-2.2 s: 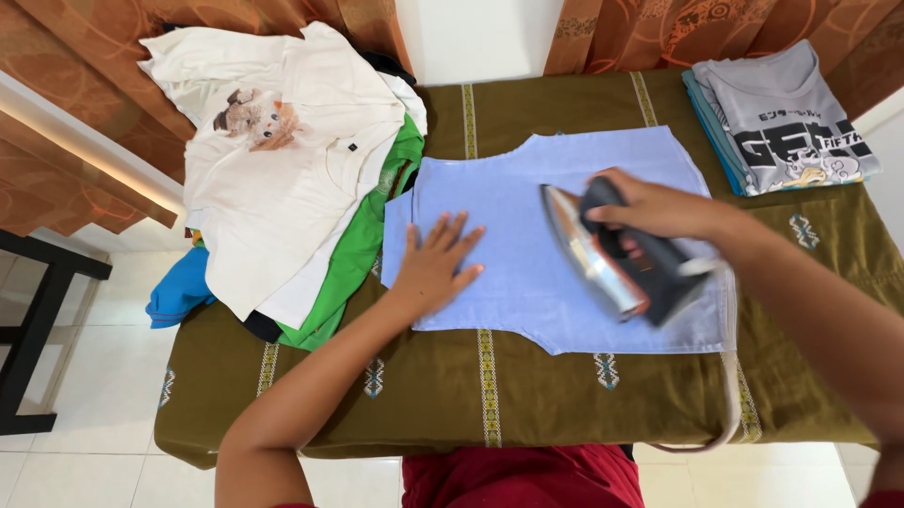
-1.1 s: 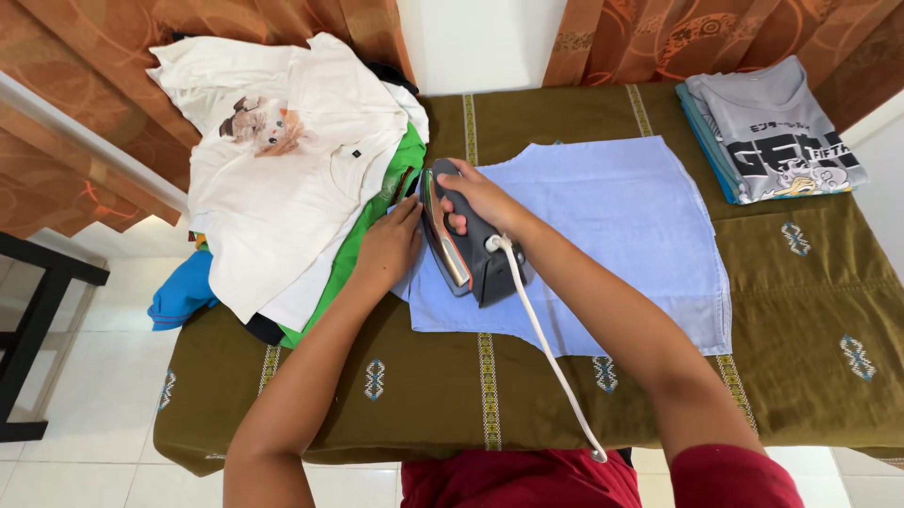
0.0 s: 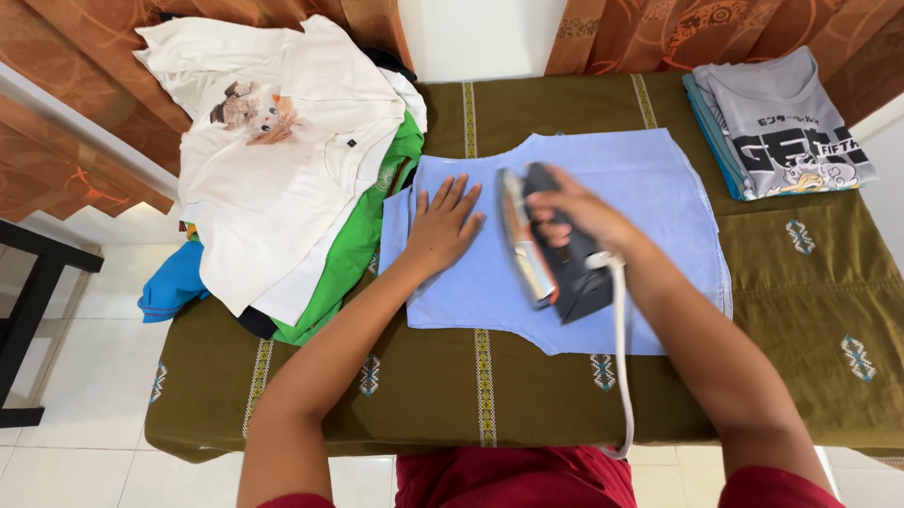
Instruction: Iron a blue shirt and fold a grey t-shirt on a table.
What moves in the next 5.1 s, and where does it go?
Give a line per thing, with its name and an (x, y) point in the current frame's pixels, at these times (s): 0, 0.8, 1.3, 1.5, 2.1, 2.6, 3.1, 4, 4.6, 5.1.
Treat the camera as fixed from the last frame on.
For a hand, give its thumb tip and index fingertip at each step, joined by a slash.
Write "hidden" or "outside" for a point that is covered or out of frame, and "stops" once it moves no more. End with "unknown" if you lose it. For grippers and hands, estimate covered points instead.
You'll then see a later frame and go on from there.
dark grey clothes iron: (557, 246) (625, 273) (628, 252) (576, 248) (640, 193) (615, 271) (592, 257) (595, 278) (595, 270) (599, 268)
left hand: (478, 219)/(475, 185) (488, 235)/(484, 196) stops
right hand: (535, 201)/(528, 168) (604, 228)/(606, 195) (619, 206)/(609, 175) (558, 206)/(549, 172) (634, 135)/(642, 115) (602, 222)/(593, 191) (577, 206)/(567, 179) (578, 229)/(563, 201) (580, 223)/(565, 196) (588, 216)/(574, 190)

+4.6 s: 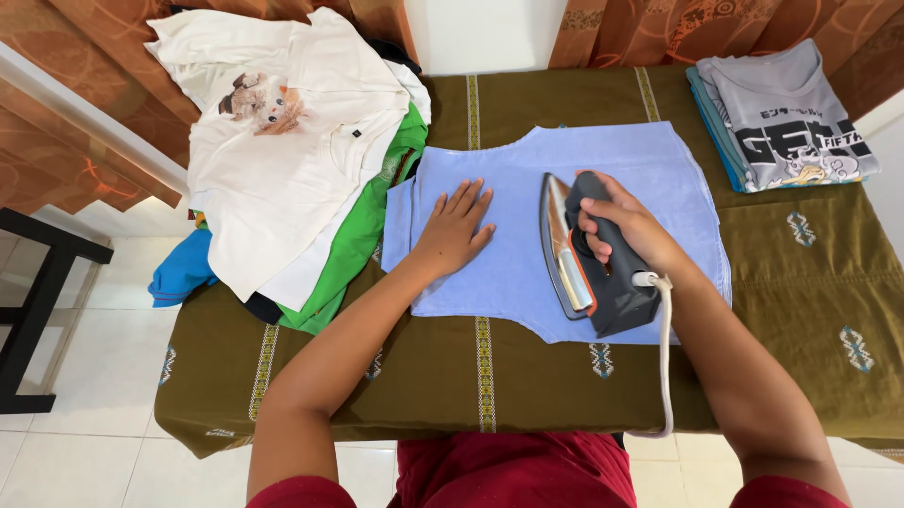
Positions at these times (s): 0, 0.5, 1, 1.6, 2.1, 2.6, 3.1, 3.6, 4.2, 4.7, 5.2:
dark grey clothes iron: (597, 257) (602, 254) (594, 264) (594, 262) (585, 276) (689, 243) (606, 259) (480, 252) (465, 223) (489, 259) (625, 185)
left hand: (490, 227)/(487, 190) (490, 228)/(488, 191) (489, 228)/(486, 191) (489, 227)/(486, 190) (488, 227)/(486, 190) (484, 224)/(484, 188) (449, 201)/(455, 175) (428, 184)/(439, 164) (420, 173)/(428, 149) (431, 180)/(441, 159) (473, 210)/(465, 177)
right hand: (583, 209)/(568, 182) (591, 202)/(578, 177) (580, 215)/(562, 188) (582, 206)/(571, 179) (572, 231)/(552, 200) (695, 185)/(698, 165) (598, 209)/(580, 182) (446, 207)/(439, 180) (433, 171)/(432, 152) (447, 207)/(443, 179) (623, 129)/(627, 116)

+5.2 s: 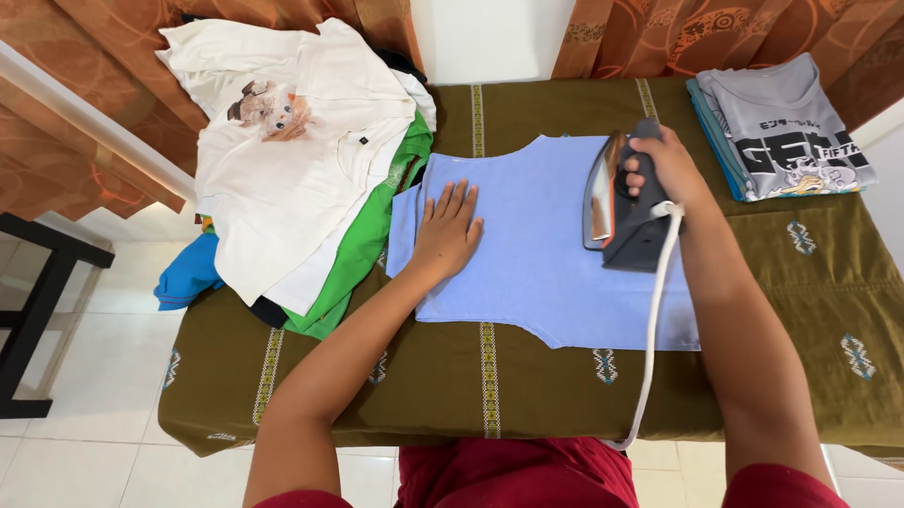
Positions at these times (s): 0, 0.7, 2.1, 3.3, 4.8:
dark grey clothes iron: (630, 200) (563, 290) (828, 313) stops
light blue collared shirt: (559, 241) (559, 241) (572, 233) (568, 210) (554, 219)
left hand: (478, 221)/(471, 188) (495, 234)/(496, 203) (416, 331)/(437, 307) (417, 290)/(416, 273) (440, 178)/(443, 157)
right hand: (627, 146)/(631, 133) (530, 249)/(520, 216) (745, 322)/(765, 303) (699, 252)/(715, 231) (655, 152)/(643, 128)

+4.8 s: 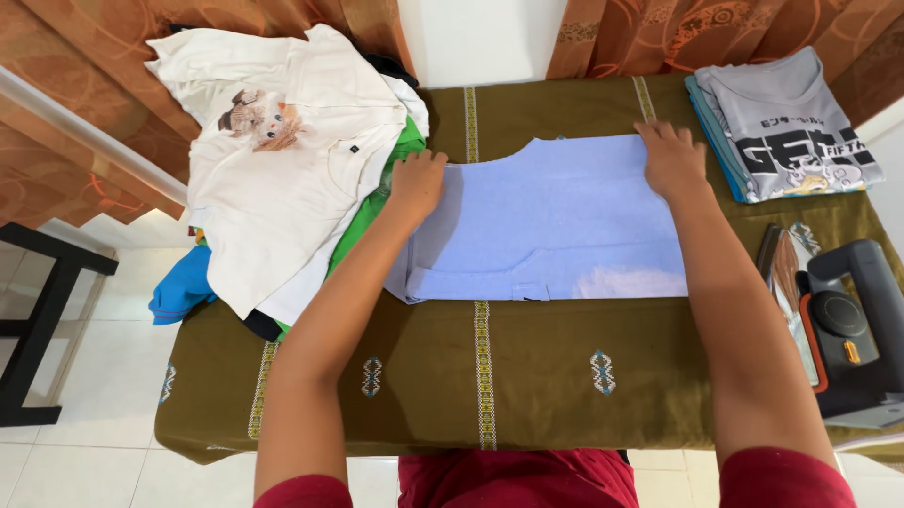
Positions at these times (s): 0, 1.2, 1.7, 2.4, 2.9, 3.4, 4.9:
light blue collared shirt: (551, 226) (557, 233) (559, 234) (552, 235) (609, 222) (632, 236) (566, 259)
left hand: (437, 184)/(440, 162) (447, 207)/(451, 179) (402, 211)/(429, 195) (398, 201)/(410, 194) (556, 138)/(569, 102) (545, 197)/(544, 189) (539, 257)/(539, 208)
right hand: (657, 151)/(644, 127) (623, 212)/(633, 185) (477, 305)/(468, 280) (462, 306)/(458, 297) (613, 280)/(602, 281) (688, 270)/(668, 278) (584, 280)/(609, 229)

